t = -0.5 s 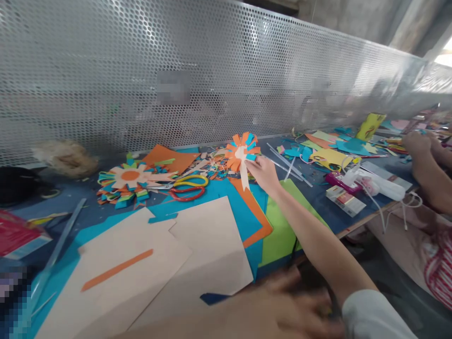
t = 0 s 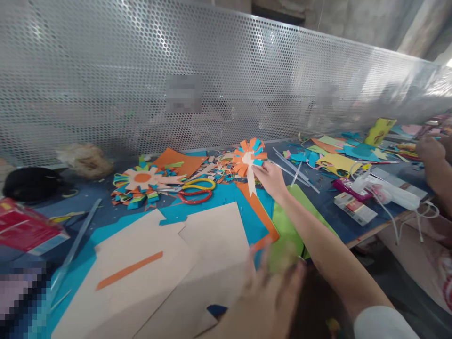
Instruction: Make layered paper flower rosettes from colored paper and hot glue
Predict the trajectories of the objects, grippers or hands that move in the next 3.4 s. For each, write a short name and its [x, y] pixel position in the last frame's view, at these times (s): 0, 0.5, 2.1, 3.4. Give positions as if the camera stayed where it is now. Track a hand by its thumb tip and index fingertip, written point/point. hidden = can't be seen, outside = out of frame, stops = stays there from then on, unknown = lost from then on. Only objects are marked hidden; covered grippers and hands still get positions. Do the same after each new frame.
left hand: outside/[317, 293] [255, 234]/[245, 211] [245, 227]/[246, 205] [195, 283]/[212, 257]

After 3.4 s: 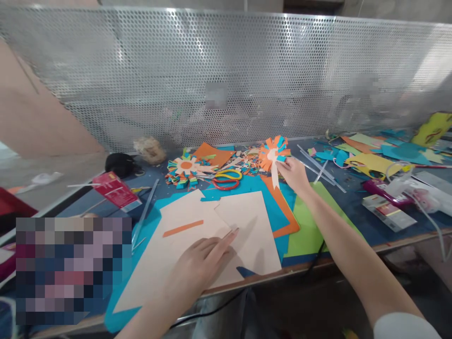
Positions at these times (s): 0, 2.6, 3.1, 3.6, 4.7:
orange, blue and cream paper rosette with blue center: [274, 154] [269, 157] [264, 155] [262, 162] [273, 153]
right hand: [278, 163]/[281, 172] [274, 165]/[279, 173] [270, 167]/[274, 173] [268, 169]/[268, 174] [274, 160]/[276, 164]

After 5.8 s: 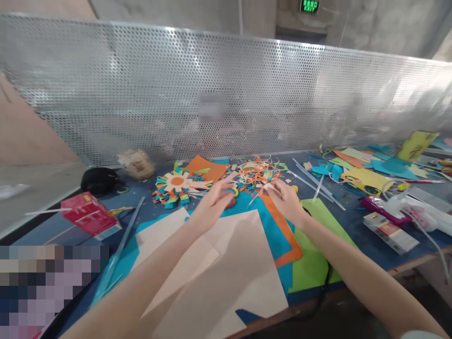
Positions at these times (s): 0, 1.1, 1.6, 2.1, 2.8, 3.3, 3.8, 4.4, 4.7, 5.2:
orange, blue and cream paper rosette with blue center: [266, 183] [244, 194] [242, 201] [238, 208] [236, 209] [245, 198] [237, 228] stops
yellow hot glue gun: [295, 190] [295, 190] [295, 190] [295, 190] [295, 190] [295, 190] [295, 190] [282, 190] [283, 190] [284, 176]
small blue paper petal strip: hidden hidden hidden hidden hidden [192, 181] [197, 188] [202, 195] stops
left hand: [231, 193]/[233, 182] [229, 211]/[228, 204] [231, 207]/[226, 199] [226, 207]/[222, 196] [225, 207]/[219, 200] [195, 191]/[198, 183] [198, 216]/[206, 214] [202, 201]/[205, 195] [209, 201]/[208, 196] [206, 197]/[203, 199]
right hand: [267, 189]/[266, 193] [253, 197]/[260, 185] [254, 200]/[257, 189] [251, 203]/[255, 194] [249, 205]/[253, 195] [255, 196]/[261, 186] [249, 213]/[246, 206] [282, 191]/[296, 185] [279, 191]/[297, 188] [285, 182]/[295, 183]

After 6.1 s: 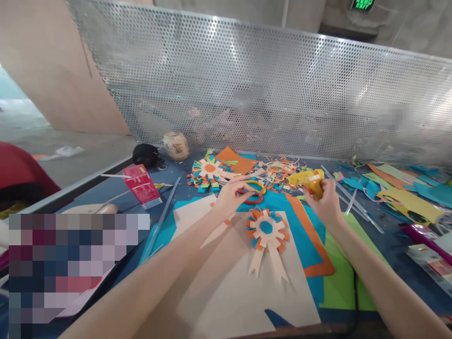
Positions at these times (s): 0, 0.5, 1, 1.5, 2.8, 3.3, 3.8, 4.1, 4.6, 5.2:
yellow hot glue gun: [308, 180] [337, 170] [336, 171] [323, 177] [283, 196] [283, 196] [287, 192] [301, 191] [307, 198] [307, 198]
small blue paper petal strip: [254, 186] [282, 172] [298, 155] [264, 187] [244, 206] [244, 205] [247, 204] [249, 203] [247, 200] [234, 188]
left hand: [254, 192]/[254, 194] [285, 177]/[283, 178] [297, 155]/[294, 154] [261, 182]/[252, 180] [245, 198]/[239, 201] [245, 199]/[240, 204] unknown
right hand: [304, 190]/[319, 186] [327, 179]/[339, 182] [326, 179]/[338, 183] [308, 187]/[324, 184] [289, 207]/[294, 198] [290, 205]/[295, 199] [291, 203]/[298, 196] [300, 200]/[309, 193] [274, 223]/[278, 208] [275, 207]/[279, 204]

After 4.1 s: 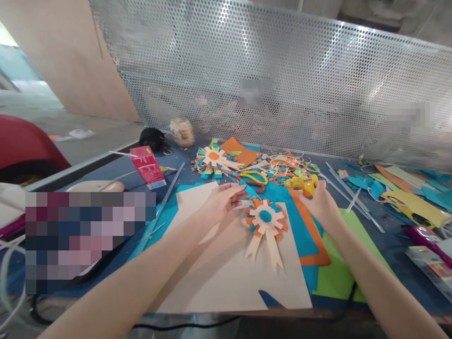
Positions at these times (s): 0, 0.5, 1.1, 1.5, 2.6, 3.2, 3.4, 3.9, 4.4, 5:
orange, blue and cream paper rosette with blue center: [266, 216] [264, 216] [264, 208] [257, 202] [258, 203] [259, 204] [262, 205] [261, 203] [261, 207] [270, 215]
small blue paper petal strip: [250, 191] [248, 188] [235, 176] [246, 180] [258, 204] [261, 200] [260, 201] [258, 199] [257, 195] [257, 211]
left hand: [245, 185]/[241, 187] [245, 182]/[238, 187] [231, 172]/[227, 175] [245, 180]/[240, 180] [255, 209]/[256, 201] [260, 206]/[260, 200] [259, 200]/[259, 204] [254, 193]/[244, 211] [254, 192]/[241, 210] [265, 248]/[264, 205]
right hand: [300, 193]/[311, 187] [273, 214]/[278, 200] [275, 198]/[280, 195] [277, 199]/[284, 197] [294, 226]/[291, 221] [295, 223]/[292, 216] [294, 221]/[292, 214] [288, 213]/[286, 209] [285, 214]/[287, 209] [296, 234]/[293, 242]

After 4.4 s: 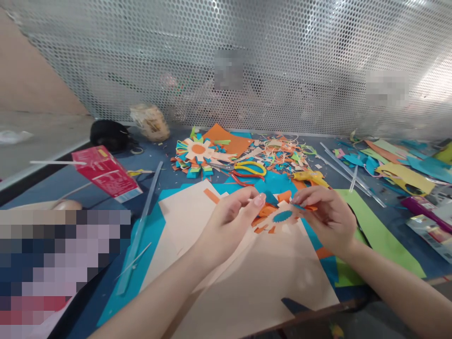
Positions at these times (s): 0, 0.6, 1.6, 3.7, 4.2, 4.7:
orange, blue and cream paper rosette with blue center: [282, 215] [294, 224] [297, 237] [293, 238] [289, 202] [262, 192]
small blue paper petal strip: [268, 196] [269, 214] [288, 242] [268, 247] hidden hidden
left hand: [265, 193]/[251, 217] [293, 265]/[284, 211] [287, 242]/[289, 235] [272, 243]/[290, 213] [251, 180]/[260, 205] [253, 184]/[241, 174]
right hand: [300, 210]/[306, 208] [322, 236]/[325, 250] [318, 239]/[331, 259] unknown

